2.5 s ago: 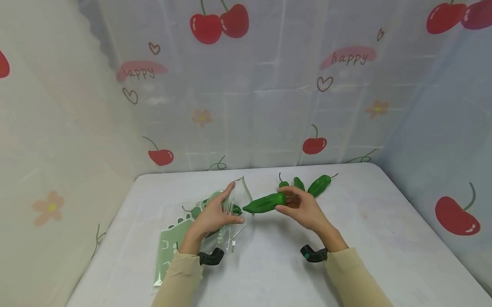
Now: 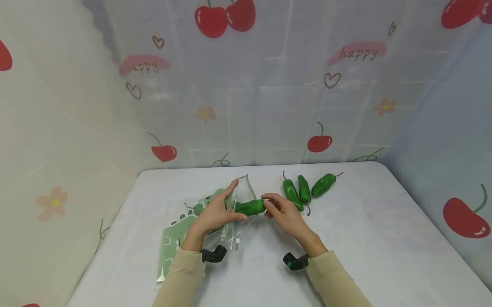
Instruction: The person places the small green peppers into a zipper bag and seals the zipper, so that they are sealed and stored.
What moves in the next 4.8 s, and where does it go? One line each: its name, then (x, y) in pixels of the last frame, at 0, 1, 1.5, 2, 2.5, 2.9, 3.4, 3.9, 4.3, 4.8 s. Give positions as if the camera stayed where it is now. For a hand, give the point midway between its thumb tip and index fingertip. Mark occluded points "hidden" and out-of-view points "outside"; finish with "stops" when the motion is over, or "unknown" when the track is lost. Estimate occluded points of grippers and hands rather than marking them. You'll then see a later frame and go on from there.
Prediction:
small green pepper: (247, 208) (240, 207) (238, 206) (237, 205) (237, 205) (236, 204) (231, 204) stops
right hand: (264, 201) (259, 205) (260, 202) (260, 201) (258, 199) (255, 198) (250, 200) (247, 202) (259, 198) (284, 197)

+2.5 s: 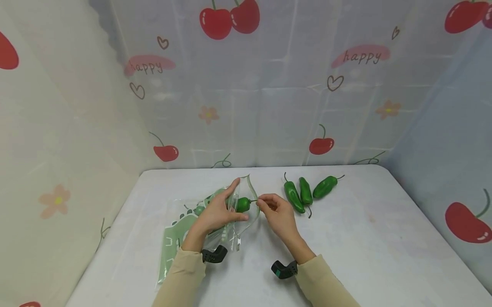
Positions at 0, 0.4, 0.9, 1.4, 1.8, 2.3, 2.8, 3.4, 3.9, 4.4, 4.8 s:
right hand: (260, 200) (257, 199) (251, 201) (248, 203) (260, 199) (286, 199) (307, 190) (322, 183) (324, 185) (324, 190) (325, 192)

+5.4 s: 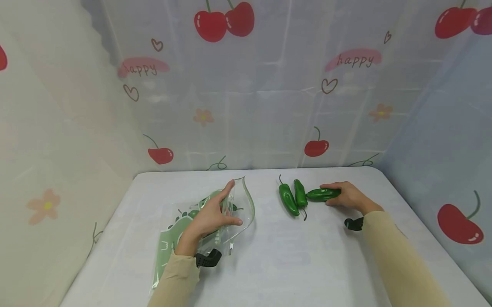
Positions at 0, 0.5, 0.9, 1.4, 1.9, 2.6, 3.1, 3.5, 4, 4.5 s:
small green pepper: (323, 194) (325, 198) (328, 201) (328, 206) (328, 215) (318, 220) (305, 219) (297, 216) (289, 211) (279, 205)
right hand: (325, 195) (329, 198) (332, 201) (334, 208) (337, 218) (327, 223) (314, 221) (307, 218) (300, 214) (289, 208)

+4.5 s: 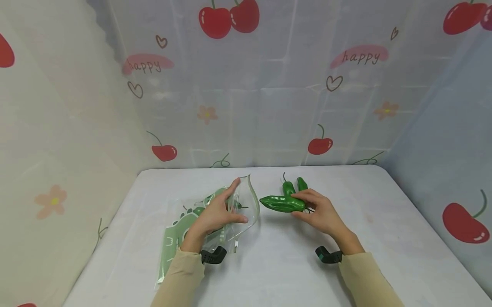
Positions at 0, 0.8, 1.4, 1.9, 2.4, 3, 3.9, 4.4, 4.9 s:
small green pepper: (283, 203) (272, 202) (267, 203) (260, 203) (254, 204) (249, 205) (244, 208) stops
right hand: (293, 206) (284, 202) (279, 202) (270, 203) (265, 203) (259, 204) (258, 206) (259, 203) (258, 201)

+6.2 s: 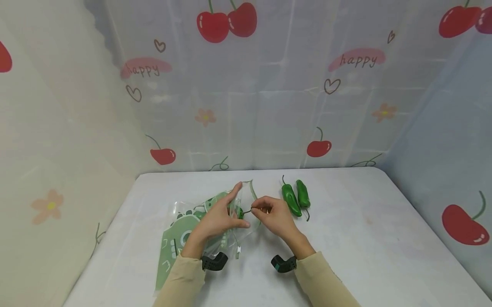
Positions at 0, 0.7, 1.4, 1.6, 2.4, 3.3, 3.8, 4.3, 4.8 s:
right hand: (254, 209) (249, 213) (253, 208) (256, 205) (284, 194) (300, 193) (303, 196) (305, 197) (310, 195)

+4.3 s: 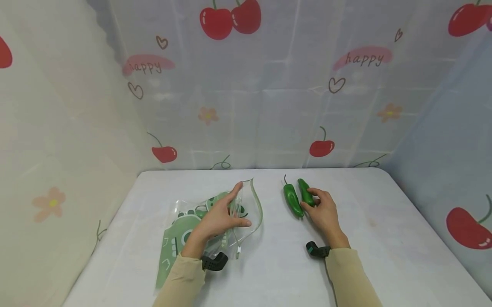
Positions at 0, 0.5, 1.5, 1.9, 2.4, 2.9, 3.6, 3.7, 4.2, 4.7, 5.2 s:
small green pepper: (306, 193) (308, 191) (311, 180) (303, 179) (290, 181) (286, 189) (276, 197) (274, 197) (267, 201) (264, 204) (260, 206)
right hand: (308, 197) (313, 195) (319, 187) (311, 185) (301, 186) (297, 189) (287, 195) (285, 195) (278, 199) (274, 203) (271, 205)

